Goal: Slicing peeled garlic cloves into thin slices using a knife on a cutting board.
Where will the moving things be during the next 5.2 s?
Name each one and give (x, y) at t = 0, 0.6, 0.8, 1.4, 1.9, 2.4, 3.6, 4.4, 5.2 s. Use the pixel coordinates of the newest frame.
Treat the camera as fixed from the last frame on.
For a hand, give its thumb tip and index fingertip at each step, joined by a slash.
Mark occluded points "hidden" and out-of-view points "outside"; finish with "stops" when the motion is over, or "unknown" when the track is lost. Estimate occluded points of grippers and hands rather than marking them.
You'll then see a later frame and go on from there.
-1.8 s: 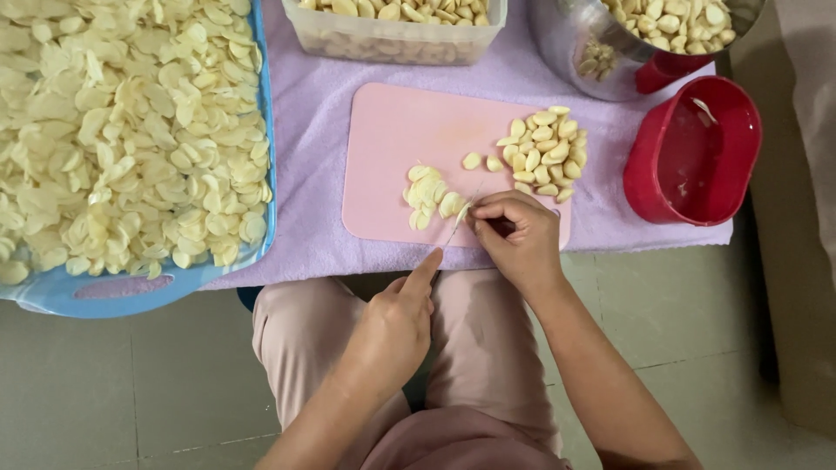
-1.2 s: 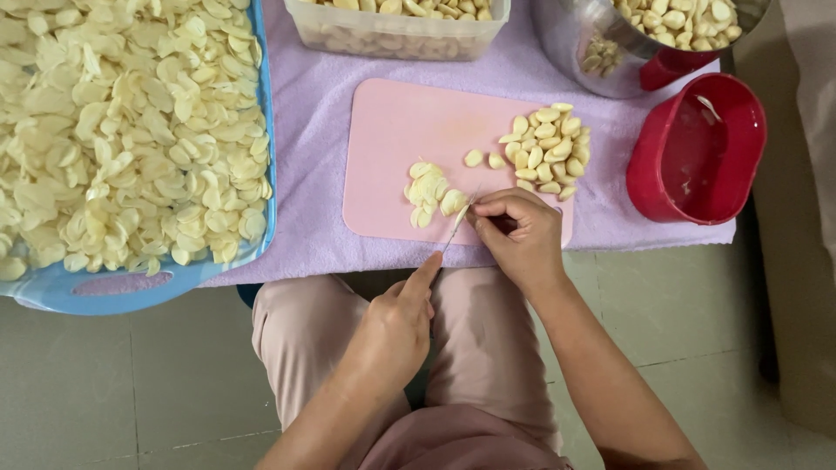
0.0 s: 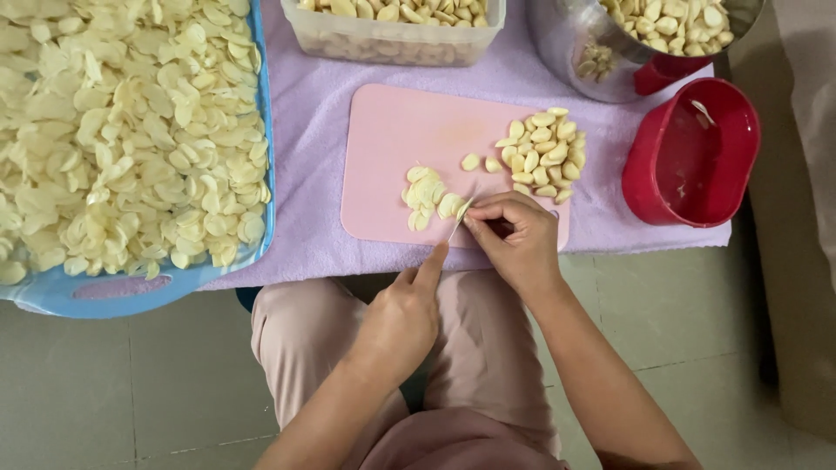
small kitchen knife: (456, 226) (453, 234) (451, 235) (456, 227) (451, 232) (452, 234) (429, 226) (438, 239) (445, 239)
peeled garlic clove: (492, 164) (492, 164) (492, 164) (492, 164) (492, 164) (492, 164) (492, 164) (463, 218) (456, 221)
left hand: (423, 294)/(441, 245) (416, 304)/(434, 255) (411, 310)/(434, 260) (422, 292)/(438, 250) (417, 297)/(433, 256) (413, 306)/(435, 258) (400, 272)/(417, 239) (416, 293)/(429, 253) (422, 310)/(428, 263)
right hand: (464, 218)/(467, 211) (474, 217)/(472, 219) (474, 219)/(473, 217) (470, 220)/(471, 211) (467, 220)/(468, 211) (468, 216)/(469, 216) (602, 68)/(608, 47) (459, 228)/(463, 209) (464, 225)/(465, 224)

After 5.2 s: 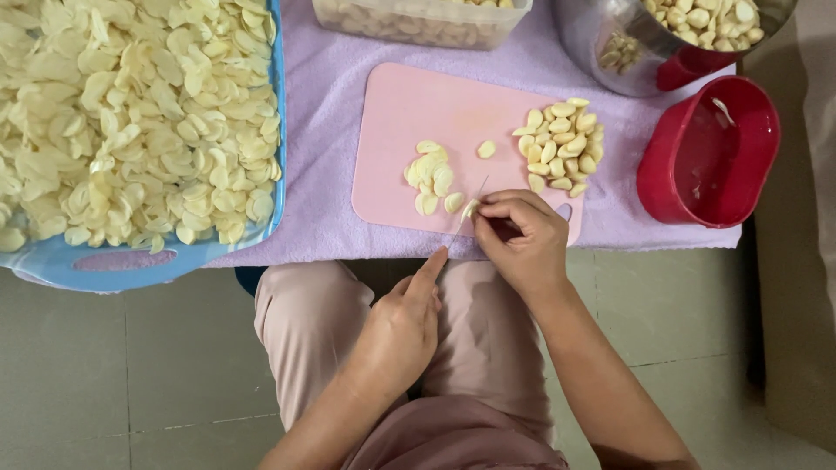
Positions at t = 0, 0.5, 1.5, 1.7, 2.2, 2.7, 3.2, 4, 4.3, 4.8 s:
left hand: (431, 298)/(440, 250) (424, 303)/(442, 253) (431, 288)/(447, 241) (413, 295)/(439, 240) (424, 300)/(438, 253) (417, 310)/(438, 257) (417, 311)/(438, 257) (420, 303)/(438, 254) (429, 293)/(443, 246) (414, 294)/(442, 244)

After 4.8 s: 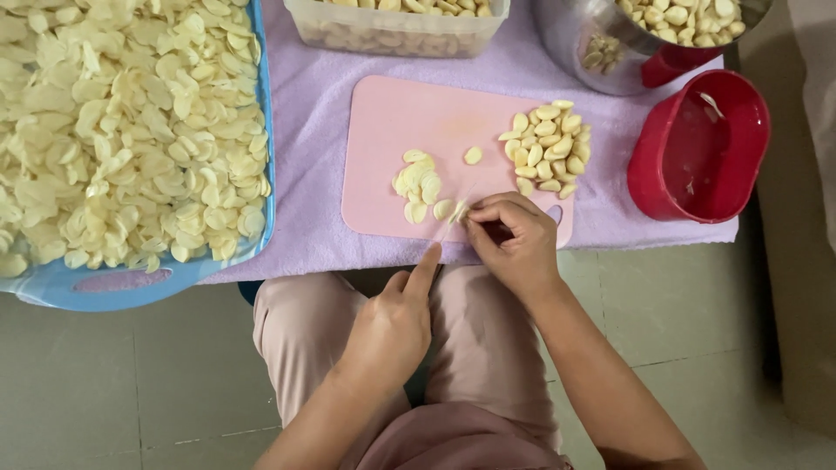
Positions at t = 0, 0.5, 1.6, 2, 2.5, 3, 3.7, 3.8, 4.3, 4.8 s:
left hand: (408, 301)/(433, 250) (410, 314)/(432, 260) (414, 289)/(437, 240) (411, 300)/(437, 251) (413, 303)/(438, 251) (417, 289)/(442, 244) (419, 288)/(440, 243) (420, 289)/(441, 246) (411, 302)/(436, 248) (410, 306)/(427, 258)

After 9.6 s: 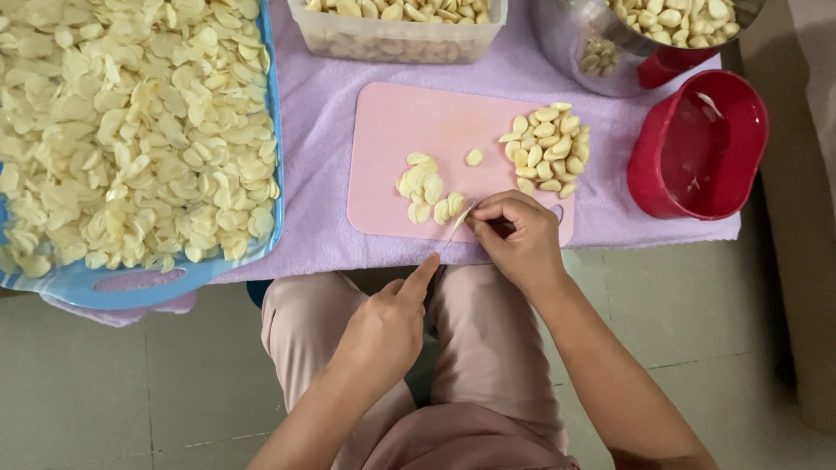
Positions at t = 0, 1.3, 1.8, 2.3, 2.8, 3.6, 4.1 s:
small kitchen knife: (449, 238) (447, 234) (426, 225) (420, 225) (433, 228) (448, 227) (448, 234)
peeled garlic clove: (474, 157) (474, 157) (474, 157) (468, 180) (462, 202) (459, 208) (460, 211)
left hand: (411, 307)/(431, 257) (410, 293)/(432, 250) (383, 275)/(412, 235) (396, 279)/(410, 236) (413, 279)/(423, 240) (416, 295)/(431, 248) (413, 309)/(430, 256)
right hand: (473, 217)/(475, 219) (454, 231)/(458, 231) (688, 24)/(688, 21) (476, 168)/(457, 163) (464, 211)/(461, 193) (467, 216)/(468, 209) (466, 218)/(470, 210)

